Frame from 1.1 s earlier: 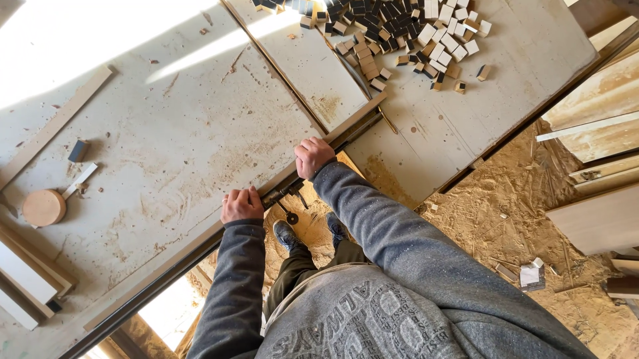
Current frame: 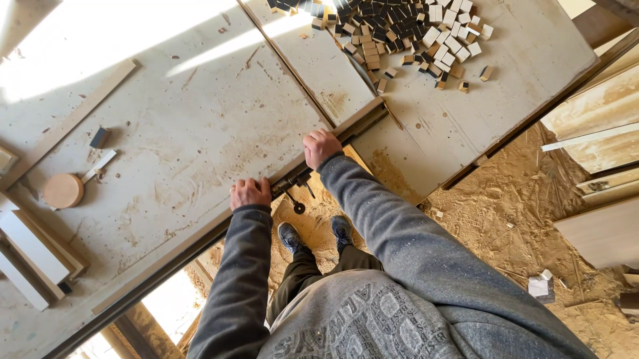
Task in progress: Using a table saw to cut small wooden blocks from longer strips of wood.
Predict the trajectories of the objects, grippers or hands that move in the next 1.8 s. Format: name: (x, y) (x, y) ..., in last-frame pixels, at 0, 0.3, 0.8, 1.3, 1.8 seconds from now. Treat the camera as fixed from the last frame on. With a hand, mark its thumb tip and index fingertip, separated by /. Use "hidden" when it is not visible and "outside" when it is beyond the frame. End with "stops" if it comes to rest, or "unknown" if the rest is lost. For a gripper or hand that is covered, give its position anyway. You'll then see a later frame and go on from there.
long wooden strip: (277, 177) (287, 189) (289, 198) (283, 197) (273, 182)
white sliding saw table with metal fence: (190, 140) (197, 150) (194, 161) (185, 163) (179, 144)
left hand: (263, 177)/(258, 185) (276, 192)/(264, 201) (281, 199)/(266, 210) (268, 204)/(264, 207) (257, 185)/(255, 190)
right hand: (309, 140)/(310, 148) (320, 158)/(320, 163) (315, 173)/(315, 174) (313, 172)/(312, 176) (303, 153)/(305, 156)

